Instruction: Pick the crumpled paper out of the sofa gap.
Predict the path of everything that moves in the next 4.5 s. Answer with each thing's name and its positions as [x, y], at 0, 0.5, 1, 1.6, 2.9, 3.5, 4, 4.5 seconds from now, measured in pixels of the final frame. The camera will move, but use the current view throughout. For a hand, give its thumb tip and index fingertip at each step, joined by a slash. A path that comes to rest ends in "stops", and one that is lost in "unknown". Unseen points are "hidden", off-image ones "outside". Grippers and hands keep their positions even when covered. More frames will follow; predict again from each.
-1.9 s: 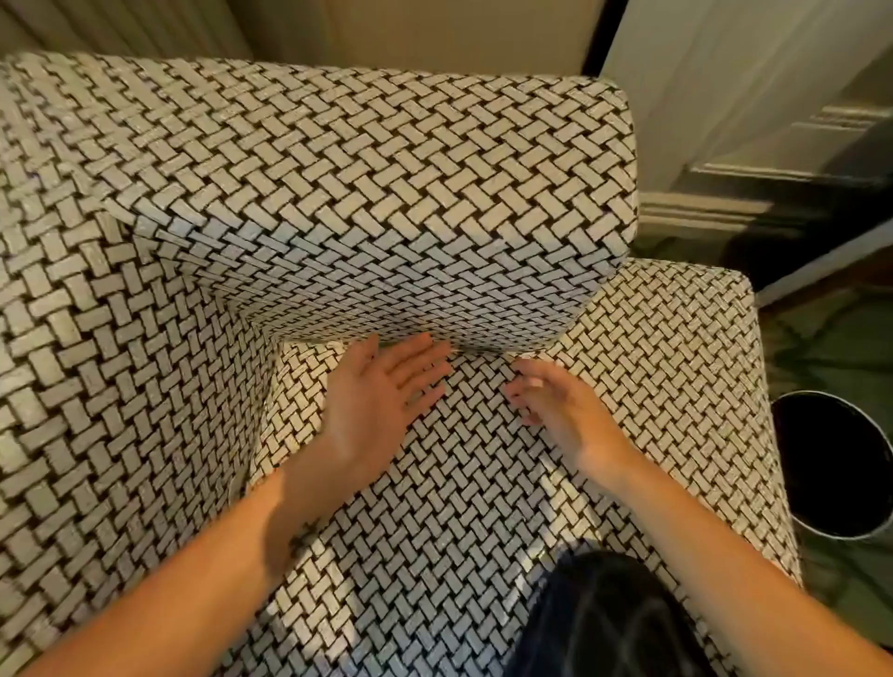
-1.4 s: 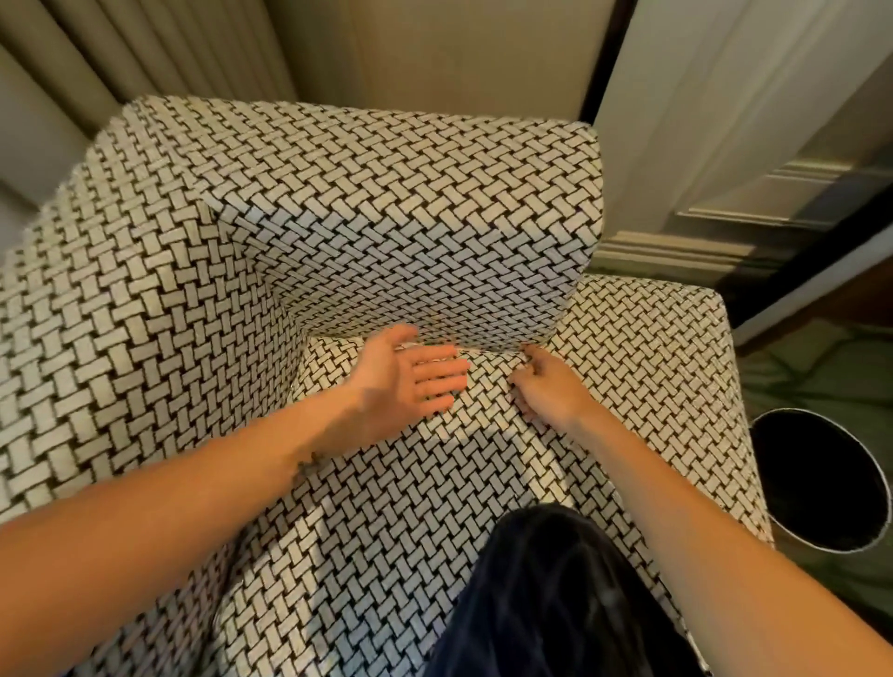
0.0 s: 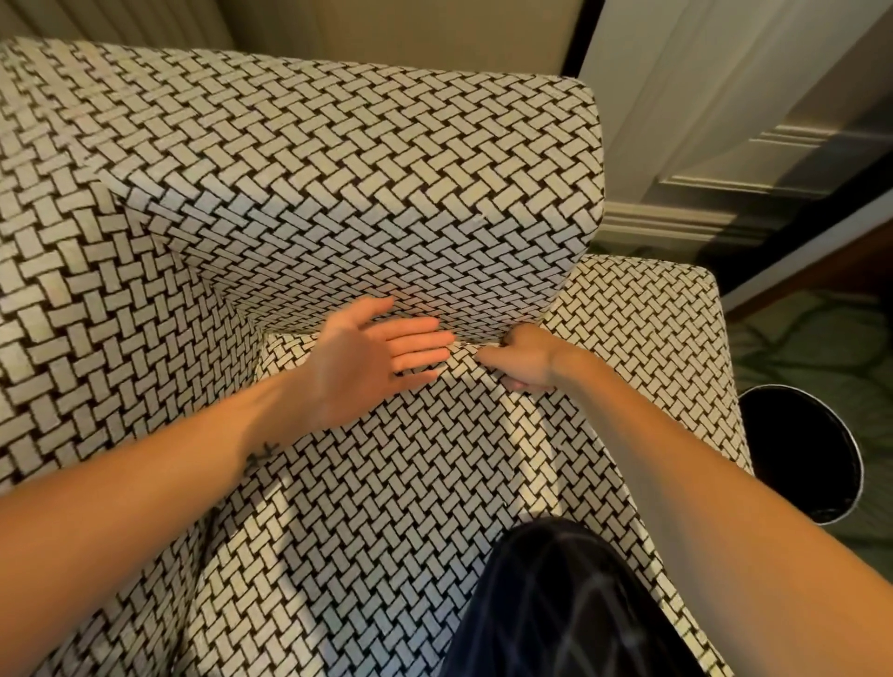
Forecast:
left hand: [395, 304]/[439, 328] [402, 322]/[439, 342] [401, 325]/[438, 347] [406, 331]/[442, 352] [404, 329]/[440, 348] [400, 331]/[436, 350] [403, 332]/[437, 352] [405, 334]/[441, 356]
right hand: [481, 359]/[496, 371] [475, 358]/[488, 372] [485, 362]/[497, 375] [484, 344]/[484, 347] [480, 351]/[479, 349] [465, 344]/[475, 364] [466, 341]/[478, 369] [478, 345]/[464, 346]

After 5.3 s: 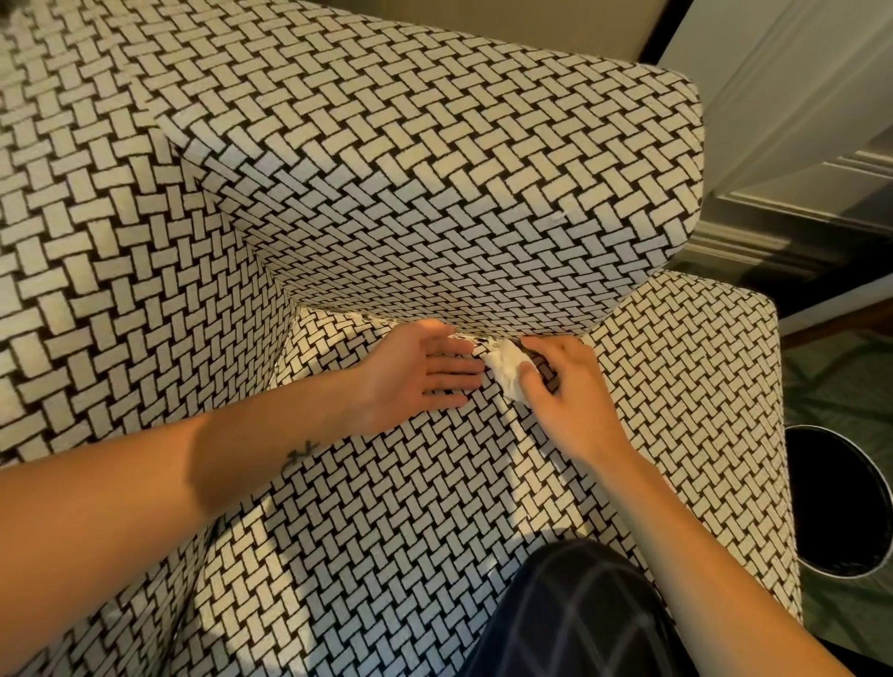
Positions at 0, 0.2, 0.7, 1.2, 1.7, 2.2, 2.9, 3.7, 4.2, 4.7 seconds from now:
large crumpled white paper: [508, 368] [503, 362] [500, 366] [498, 387] [462, 360] [427, 356] [431, 359] [480, 360] [500, 280] [496, 302]
silver coin: hidden hidden hidden hidden hidden hidden hidden [517, 325] [559, 176] hidden
left hand: [448, 332]/[477, 353] [447, 331]/[475, 355] [439, 329]/[470, 357] [457, 347]/[478, 355] [445, 358]/[450, 353] [416, 346]/[424, 334] [426, 361]/[438, 333] [490, 345]/[490, 349] [508, 259]/[504, 273] [512, 284]/[517, 275]
right hand: [521, 363]/[523, 335] [502, 363]/[510, 353] [492, 354]/[482, 339] [495, 384]/[482, 351] [479, 346]/[488, 330] [472, 360]/[462, 331] [472, 378]/[477, 349] [529, 333]/[526, 314] [594, 158]/[574, 125] [558, 155]/[564, 77]

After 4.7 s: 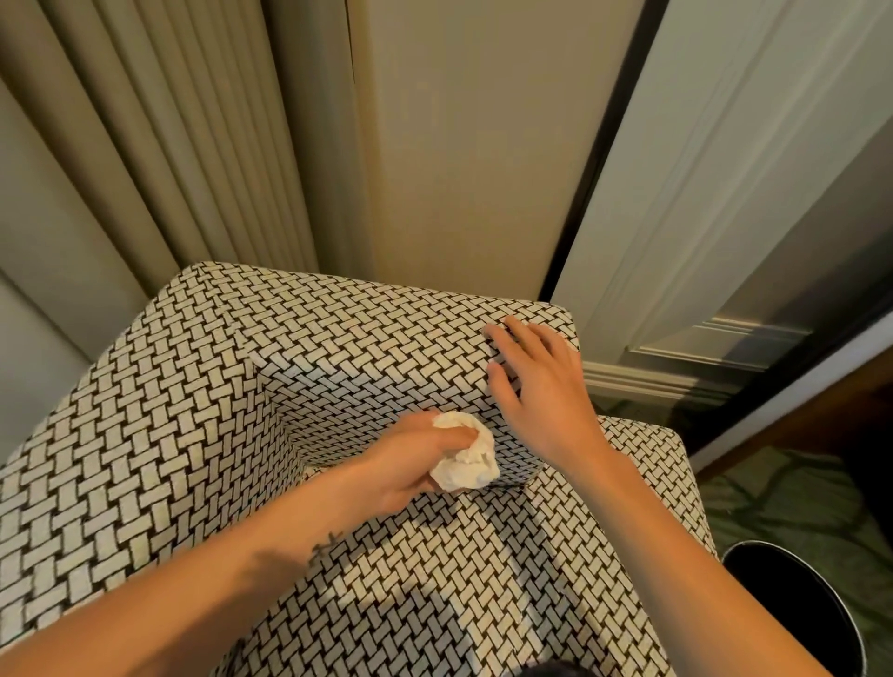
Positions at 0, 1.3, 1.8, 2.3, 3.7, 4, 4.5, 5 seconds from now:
large crumpled white paper: [466, 454] [436, 516] [434, 516] [434, 520] [435, 520] [435, 518] [449, 513] [528, 554]
left hand: [475, 441]/[478, 433] [417, 500]/[422, 492] [413, 502]/[422, 494] [410, 505]/[418, 499] [410, 504]/[416, 499] [413, 504]/[418, 498] [429, 505]/[433, 501] [522, 526]/[536, 535]
right hand: [493, 363]/[490, 322] [457, 495]/[462, 512] [454, 493]/[456, 506] [451, 485]/[454, 500] [446, 480]/[452, 502] [457, 480]/[454, 499] [472, 493]/[459, 481] [546, 554]/[535, 517]

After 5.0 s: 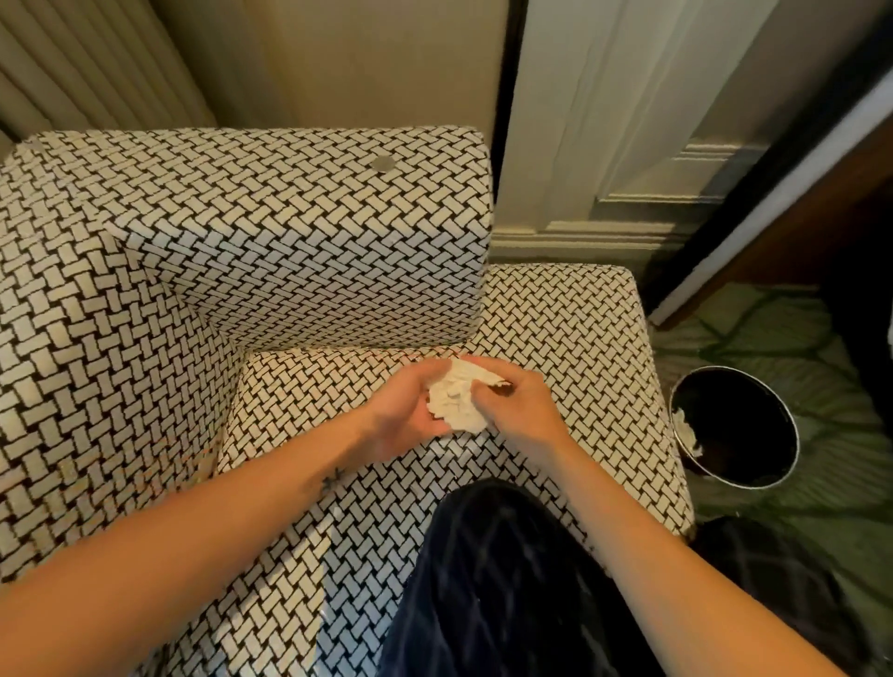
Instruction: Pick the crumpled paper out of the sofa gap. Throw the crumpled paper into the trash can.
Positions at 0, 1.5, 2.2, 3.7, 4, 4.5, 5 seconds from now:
large crumpled white paper: [460, 395] [763, 418] [775, 442] hidden hidden hidden hidden
left hand: [449, 370]/[468, 378] [756, 379]/[754, 389] [768, 371]/[762, 371] [298, 338]/[349, 358] [295, 346]/[346, 368] [288, 349]/[346, 373] [301, 359]/[367, 397]
right hand: [473, 391]/[462, 360] [807, 428]/[803, 408] [830, 422]/[818, 401] [382, 335]/[369, 336] [369, 357]/[368, 365] [361, 358]/[364, 370] [360, 352]/[367, 366]

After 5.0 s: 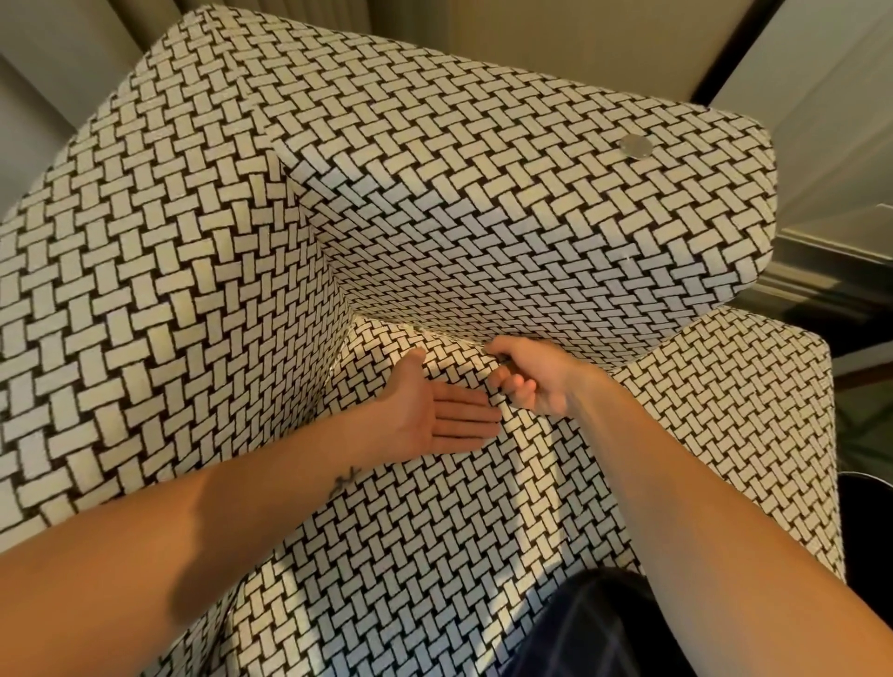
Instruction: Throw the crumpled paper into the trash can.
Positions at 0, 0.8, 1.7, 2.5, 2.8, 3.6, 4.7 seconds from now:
silver coin: hidden hidden hidden [491, 347] [501, 359] [517, 391] hidden
small crumpled white paper: hidden hidden hidden hidden hidden [496, 385] [538, 360]
left hand: [424, 347]/[486, 411] [427, 347]/[490, 412] [431, 349]/[488, 410] [435, 351]/[492, 410] [435, 352]/[492, 409] [490, 389]/[497, 382] [518, 362]/[528, 353]
right hand: [484, 354]/[491, 374] [468, 342]/[489, 369] [476, 349]/[491, 362] [493, 352]/[486, 352] [504, 357]/[492, 345] [515, 390]/[494, 381] [563, 376]/[553, 341]

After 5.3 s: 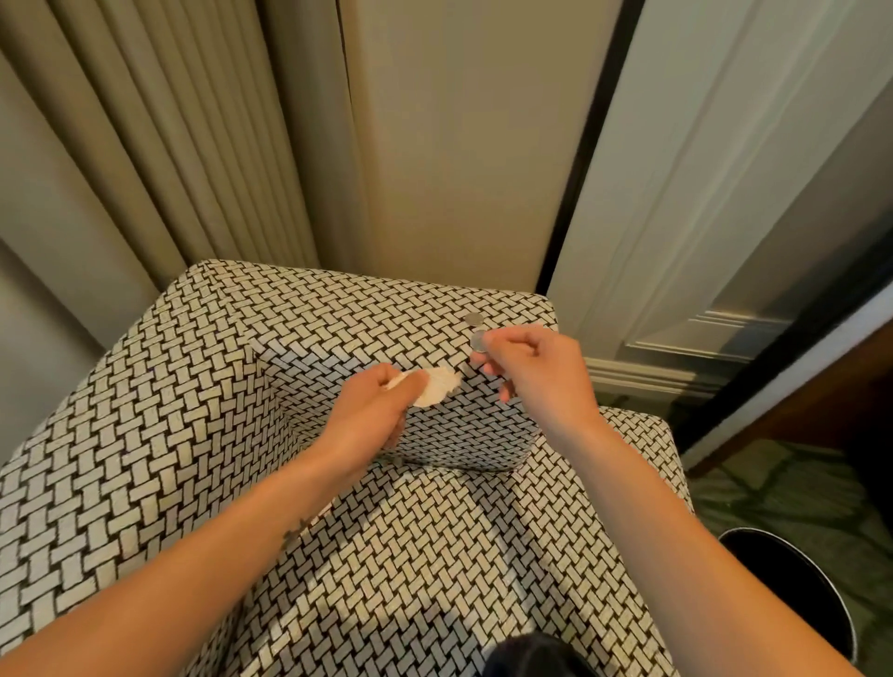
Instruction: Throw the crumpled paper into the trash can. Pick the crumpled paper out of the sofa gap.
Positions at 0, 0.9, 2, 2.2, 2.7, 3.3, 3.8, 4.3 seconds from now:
silver coin: [479, 341] [461, 318] [475, 318] stops
small crumpled white paper: [430, 385] [443, 401] [475, 455] [515, 506] [712, 558] [812, 597] [812, 620] hidden
left hand: [421, 375]/[420, 391] [435, 387]/[436, 404] [470, 450]/[484, 450] [508, 514]/[517, 498] [682, 521]/[684, 518] [785, 564]/[793, 567] [796, 583]/[784, 566] [768, 553]/[765, 555]
right hand: [490, 338]/[482, 341] [464, 307]/[466, 319] [479, 440]/[471, 427] [516, 496]/[507, 478] [734, 556]/[727, 536] [835, 603]/[832, 587] [857, 643]/[848, 618] [788, 582]/[773, 554]

